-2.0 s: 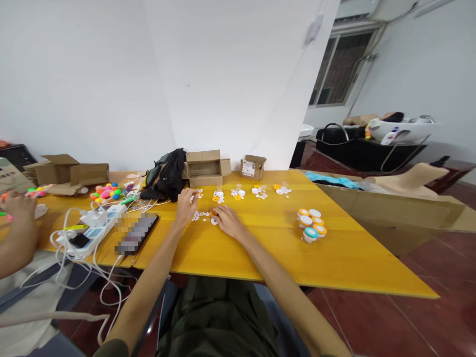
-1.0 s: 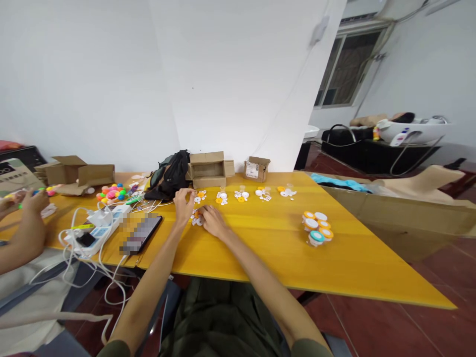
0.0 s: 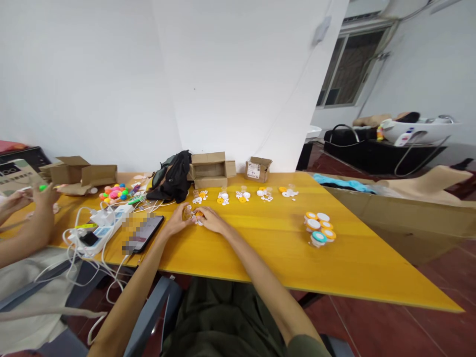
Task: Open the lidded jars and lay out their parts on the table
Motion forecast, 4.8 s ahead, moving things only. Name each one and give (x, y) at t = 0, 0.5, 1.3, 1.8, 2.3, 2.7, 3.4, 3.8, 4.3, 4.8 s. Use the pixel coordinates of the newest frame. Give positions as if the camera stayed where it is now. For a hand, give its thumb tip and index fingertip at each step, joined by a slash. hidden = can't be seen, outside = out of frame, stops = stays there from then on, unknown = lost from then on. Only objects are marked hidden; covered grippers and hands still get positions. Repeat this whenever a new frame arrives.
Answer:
orange jar lid ring: (313, 225) (313, 225) (313, 225) (313, 225) hidden hidden (235, 218) stops
clear plastic jar: (310, 231) (310, 231) (310, 231) (310, 231) hidden hidden (235, 224) (239, 218) stops
white round lid disc: (314, 224) (314, 224) (314, 224) (314, 224) hidden hidden (235, 217) (233, 217) stops
bunch of small white parts: (195, 219) (194, 220) (192, 220) hidden hidden hidden (186, 223) stops
left hand: (194, 219)/(190, 207) (193, 218)/(190, 209) (190, 220)/(191, 208) (198, 220)/(198, 213) (194, 215)/(198, 208) (196, 218)/(199, 213) (229, 224)/(232, 215) (235, 218)/(234, 215) stops
right hand: (197, 218)/(191, 215) (197, 214)/(192, 209) (194, 221)/(187, 213) (216, 217)/(210, 208) (302, 219)/(300, 221) (297, 226)/(291, 226) (233, 225)/(232, 216) (231, 223)/(235, 213) (234, 218)/(236, 218) (234, 216)/(235, 215)

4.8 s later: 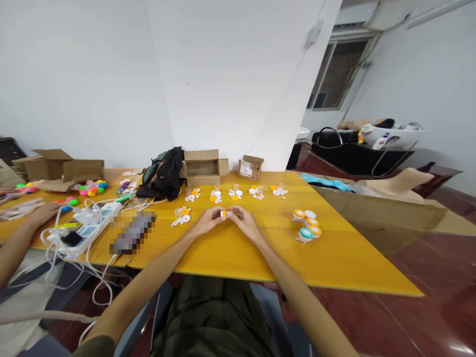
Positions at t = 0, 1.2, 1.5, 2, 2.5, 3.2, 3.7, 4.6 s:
orange jar lid ring: (225, 214) (225, 212) (226, 212) (226, 214) (225, 213) (208, 209) (216, 203) (227, 212)
white round lid disc: (222, 214) (222, 212) (224, 212) (224, 214) (223, 213) (218, 206) (214, 201) (226, 213)
left hand: (228, 219)/(228, 214) (226, 213)/(226, 214) (225, 211)/(226, 214) (225, 209)/(223, 216) (225, 209)/(222, 217) (212, 197)/(211, 207) (218, 204)/(215, 202) (227, 219)/(228, 215)
right hand: (226, 214)/(227, 213) (225, 217)/(226, 215) (225, 216)/(225, 210) (226, 218)/(225, 214) (225, 218)/(224, 214) (229, 212)/(231, 212) (216, 213)/(217, 209) (224, 218)/(223, 212)

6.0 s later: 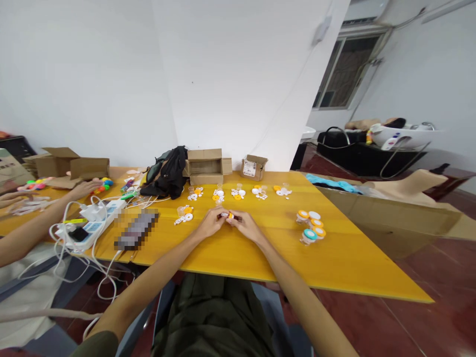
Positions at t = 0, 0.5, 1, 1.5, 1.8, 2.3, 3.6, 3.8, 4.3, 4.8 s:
orange jar lid ring: (231, 215) (236, 212) (239, 211) stops
left hand: (227, 215)/(231, 218) (223, 215)/(227, 214) (229, 214)/(227, 212) (232, 217)/(228, 213) (231, 216)/(230, 211) (231, 217)/(231, 212) (216, 214)/(219, 213) (215, 211)/(217, 210) (229, 215)/(225, 215) (230, 218)/(226, 216)
right hand: (225, 220)/(222, 219) (230, 216)/(230, 210) (233, 214)/(232, 208) (228, 216)/(226, 219) (227, 212)/(229, 224) (226, 212)/(229, 224) (228, 214)/(230, 219) (228, 216)/(228, 220) (227, 215)/(222, 218) (227, 213)/(229, 223)

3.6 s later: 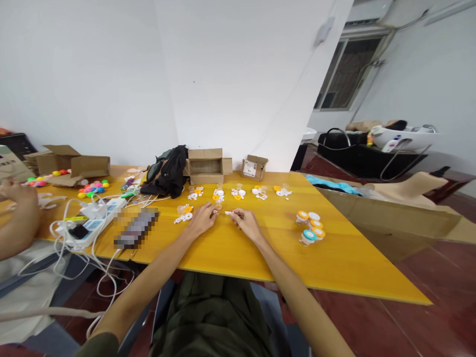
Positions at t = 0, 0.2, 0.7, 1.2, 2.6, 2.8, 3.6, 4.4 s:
orange jar lid ring: (240, 210) (240, 210) (240, 210) (240, 210) (240, 210) (238, 211) (232, 214) (227, 213)
left hand: (216, 214)/(218, 213) (215, 210)/(217, 210) (229, 215)/(225, 215) (230, 218)/(225, 215) (222, 214)/(225, 215) (225, 218)/(226, 221) (222, 221)/(226, 215) (227, 218)/(227, 215)

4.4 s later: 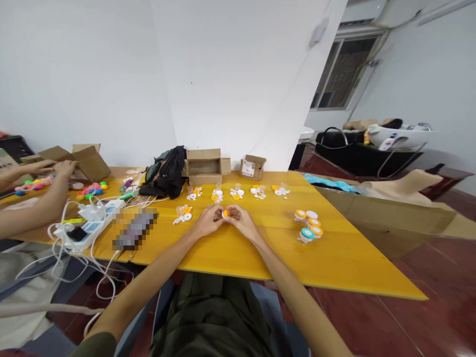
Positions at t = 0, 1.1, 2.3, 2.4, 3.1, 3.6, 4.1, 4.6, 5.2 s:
orange jar lid ring: (226, 213) (233, 213) (234, 213) (234, 213) (232, 214) (233, 215) (233, 215) (237, 210) (234, 209)
white round lid disc: (224, 213) (224, 213) (222, 209) (223, 210) (225, 213) (224, 213) (224, 213) (219, 205) (216, 202)
left hand: (226, 218)/(226, 215) (226, 218)/(225, 213) (222, 214)/(223, 207) (223, 215)/(224, 209) (223, 219)/(229, 213) (223, 219)/(229, 213) (221, 219)/(229, 213) (217, 210)/(220, 203) (216, 208)/(216, 200)
right hand: (222, 218)/(225, 213) (228, 215)/(224, 216) (229, 214)/(226, 215) (229, 213)/(225, 214) (227, 215)/(223, 216) (227, 215)/(224, 217) (227, 214)/(225, 217) (228, 209)/(229, 211) (228, 214)/(228, 213)

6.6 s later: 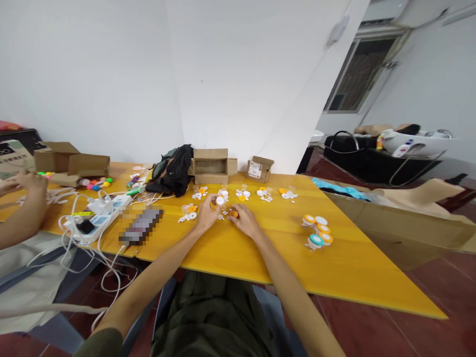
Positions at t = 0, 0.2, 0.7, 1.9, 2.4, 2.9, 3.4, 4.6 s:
white round lid disc: (219, 200) (219, 200) (220, 200) (217, 201) (219, 200) (223, 202) (227, 207) (229, 204)
left hand: (218, 206)/(220, 198) (218, 206)/(219, 198) (219, 206)/(220, 198) (218, 207)/(217, 200) (219, 207)/(219, 198) (223, 208)/(223, 199) (227, 212)/(227, 203) (232, 214)/(228, 209)
right hand: (228, 217)/(226, 211) (227, 211)/(223, 206) (226, 208)/(220, 200) (230, 208)/(224, 202) (227, 214)/(224, 210) (230, 209)/(226, 207) stops

